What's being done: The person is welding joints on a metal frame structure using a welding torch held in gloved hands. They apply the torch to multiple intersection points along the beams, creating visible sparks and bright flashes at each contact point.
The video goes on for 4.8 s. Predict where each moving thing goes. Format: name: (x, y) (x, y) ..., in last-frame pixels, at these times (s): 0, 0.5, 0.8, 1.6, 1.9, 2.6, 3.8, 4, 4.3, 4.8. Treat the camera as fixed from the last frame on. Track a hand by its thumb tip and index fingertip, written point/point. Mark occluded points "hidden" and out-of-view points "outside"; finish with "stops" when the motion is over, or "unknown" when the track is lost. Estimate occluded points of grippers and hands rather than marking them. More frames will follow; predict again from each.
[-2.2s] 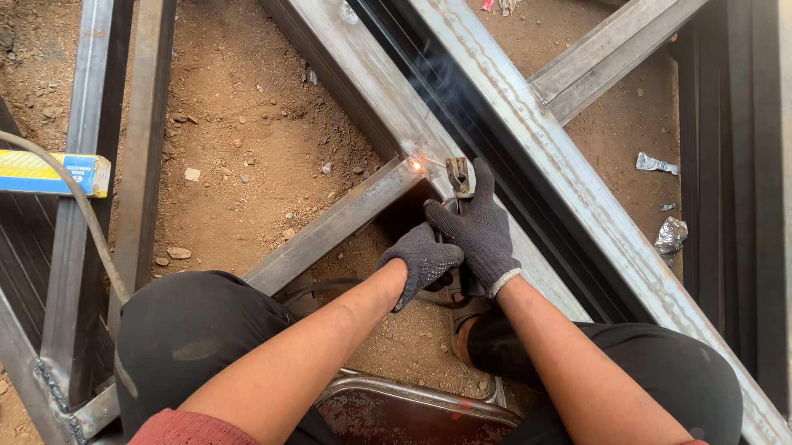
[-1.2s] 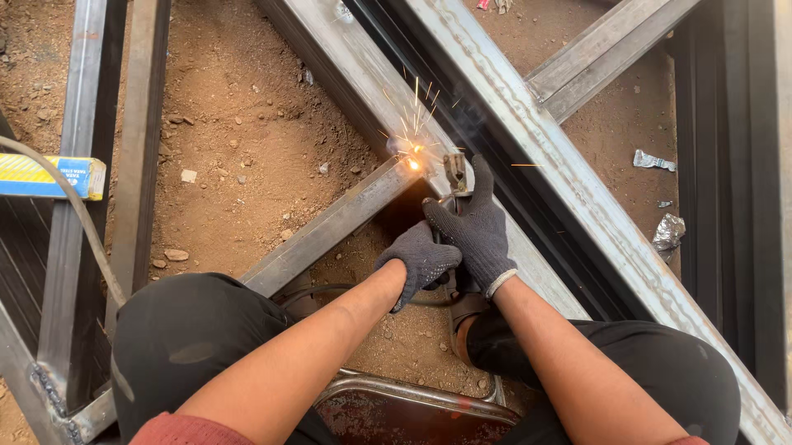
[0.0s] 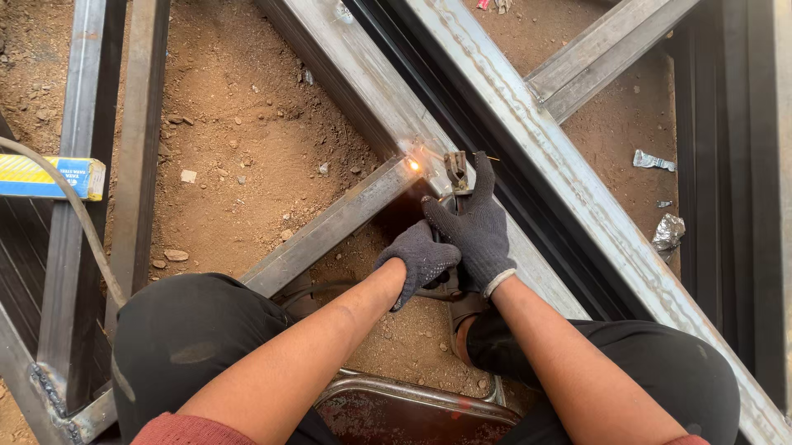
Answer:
left hand: (458, 256)/(445, 236) (459, 257)/(453, 245) (459, 257)/(455, 248) (459, 258)/(450, 246) (457, 259)/(449, 245) (452, 247)/(449, 245) (449, 245)/(452, 245) (450, 242)/(450, 233) (452, 244)/(451, 243) (451, 245)/(452, 246)
right hand: (423, 207)/(480, 154) (423, 212)/(476, 164) (423, 213)/(474, 165) (421, 212)/(472, 163) (421, 213)/(470, 165) (429, 200)/(494, 168) (425, 202)/(451, 189) (425, 213)/(471, 195) (421, 215)/(467, 198) (421, 214)/(464, 200)

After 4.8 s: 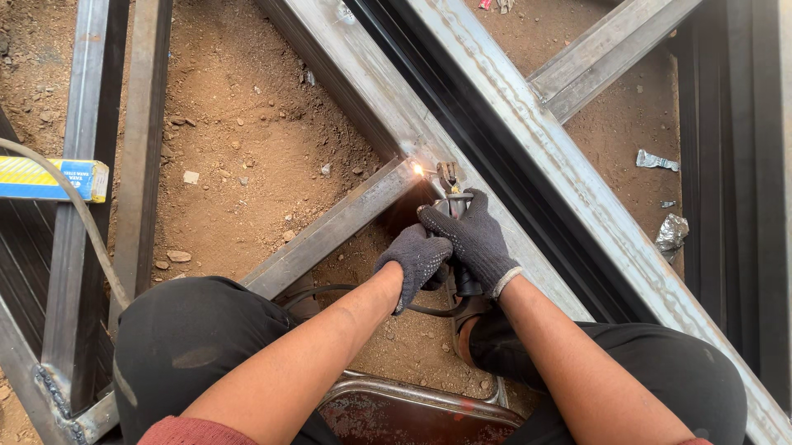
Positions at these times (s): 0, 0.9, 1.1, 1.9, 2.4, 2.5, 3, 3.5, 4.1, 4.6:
right hand: (422, 213)/(465, 199) (422, 214)/(467, 198) (422, 213)/(467, 198) (423, 212)/(471, 192) (422, 212)/(465, 199) (423, 212)/(466, 199) (421, 210)/(471, 182) (421, 213)/(474, 189) (424, 209)/(480, 181) (423, 213)/(467, 197)

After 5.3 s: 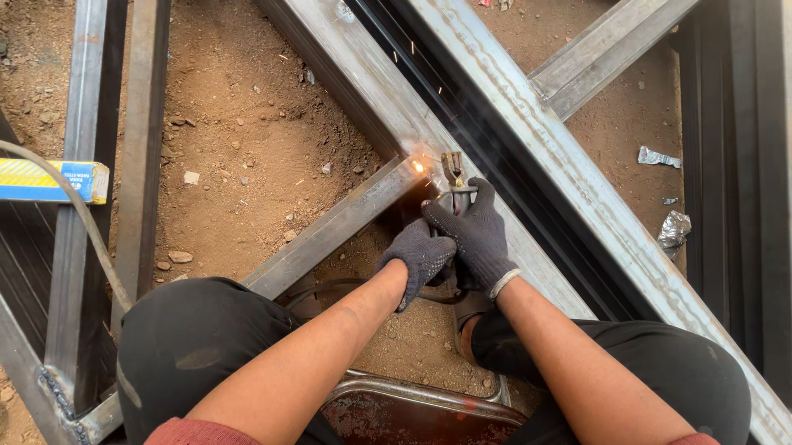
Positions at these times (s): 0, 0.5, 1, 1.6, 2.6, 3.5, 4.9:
left hand: (452, 246)/(447, 231) (452, 247)/(454, 242) (452, 247)/(450, 246) (452, 246)/(453, 243) (453, 247)/(452, 242) (451, 247)/(451, 247) (452, 245)/(450, 240)
right hand: (425, 208)/(472, 183) (423, 213)/(470, 190) (423, 213)/(467, 192) (423, 211)/(470, 189) (422, 209)/(472, 187) (424, 218)/(433, 184) (427, 210)/(474, 188)

